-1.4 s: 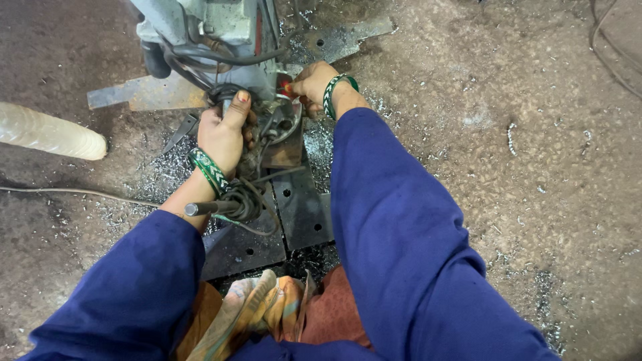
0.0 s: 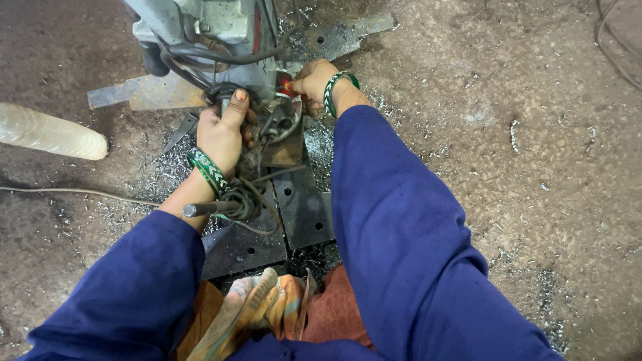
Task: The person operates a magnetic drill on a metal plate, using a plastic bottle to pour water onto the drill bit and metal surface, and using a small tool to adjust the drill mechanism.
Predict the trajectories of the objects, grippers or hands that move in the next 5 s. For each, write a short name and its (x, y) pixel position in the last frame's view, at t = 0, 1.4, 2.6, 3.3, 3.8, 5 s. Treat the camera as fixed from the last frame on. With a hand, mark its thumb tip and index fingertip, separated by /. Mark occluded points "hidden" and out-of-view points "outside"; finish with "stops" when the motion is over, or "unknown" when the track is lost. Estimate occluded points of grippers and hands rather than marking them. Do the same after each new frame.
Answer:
right hand: (290, 87)/(293, 83) (288, 87)/(292, 86) (289, 88)/(294, 93) (284, 89)/(286, 92) (317, 113)/(308, 106) (297, 98)/(300, 93)

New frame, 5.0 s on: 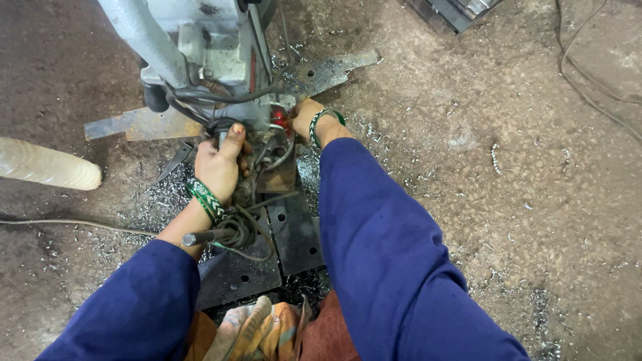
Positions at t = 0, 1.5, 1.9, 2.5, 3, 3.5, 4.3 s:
left hand: (238, 125)/(245, 145) (240, 124)/(246, 148) (240, 124)/(247, 148) (239, 124)/(247, 147) (242, 124)/(247, 150) (239, 124)/(246, 145) (254, 127)/(255, 137)
right hand: (289, 125)/(292, 120) (295, 122)/(298, 116) (295, 121)/(292, 118) (291, 119)/(297, 117) (295, 120)/(297, 114) (299, 119)/(300, 115) (309, 131)/(301, 122)

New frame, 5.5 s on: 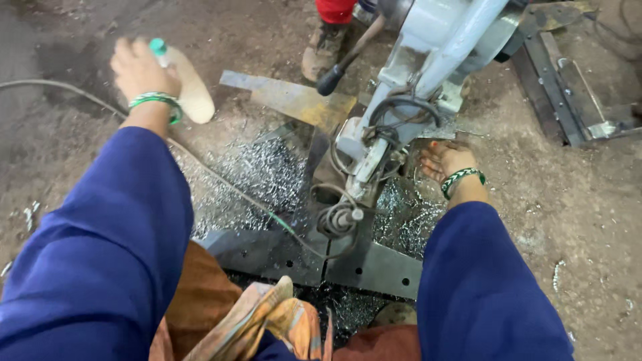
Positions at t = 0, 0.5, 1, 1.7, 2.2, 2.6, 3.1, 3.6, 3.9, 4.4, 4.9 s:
clear plastic bottle with green cap: (186, 84) (160, 101) (205, 138) outside (535, 213) (493, 194) (473, 189) (476, 189) (477, 193) (478, 193) (525, 183)
left hand: (171, 68)/(139, 38) (154, 69)/(139, 64) (182, 99)/(176, 66) (251, 174)/(223, 134) (387, 176)/(362, 168) (394, 177)/(368, 182) (406, 191)/(382, 188) (402, 187)/(379, 186) (399, 184)/(374, 187) (400, 182)/(373, 184) (412, 178)/(389, 181)
right hand: (434, 144)/(432, 142) (444, 139)/(441, 141) (440, 142)/(441, 148) outside/(441, 256) (519, 224)/(548, 181) (473, 186)/(484, 168) (461, 165)/(462, 162) (466, 169)/(465, 166) (466, 171)/(466, 169) (466, 174)/(467, 170) (517, 178)/(535, 173)

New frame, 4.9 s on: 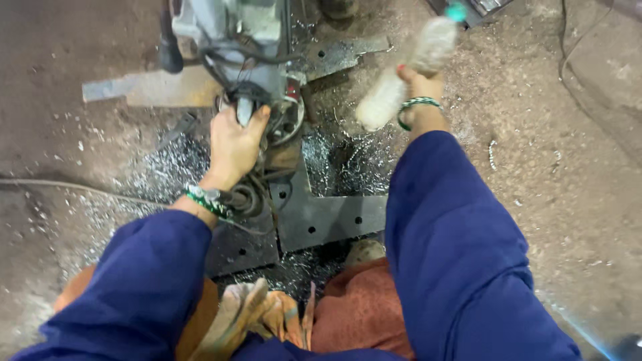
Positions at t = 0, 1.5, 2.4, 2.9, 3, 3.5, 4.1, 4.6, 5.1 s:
clear plastic bottle with green cap: (409, 72) (381, 87) (379, 99) stops
left hand: (266, 110)/(253, 124) (263, 114)/(253, 126) (252, 111)/(241, 121) (254, 111)/(242, 118) (255, 111)/(243, 119) (259, 117)/(243, 132) (263, 116)/(248, 134) (261, 115)/(247, 132) (249, 112)/(242, 138)
right hand: (400, 71)/(421, 59) (374, 97)/(406, 74) (393, 121)/(415, 85) (340, 116)/(353, 113) (325, 116)/(346, 113) (298, 100)/(302, 101) (289, 99)/(290, 103) (296, 111)/(288, 105) (289, 102)/(286, 104)

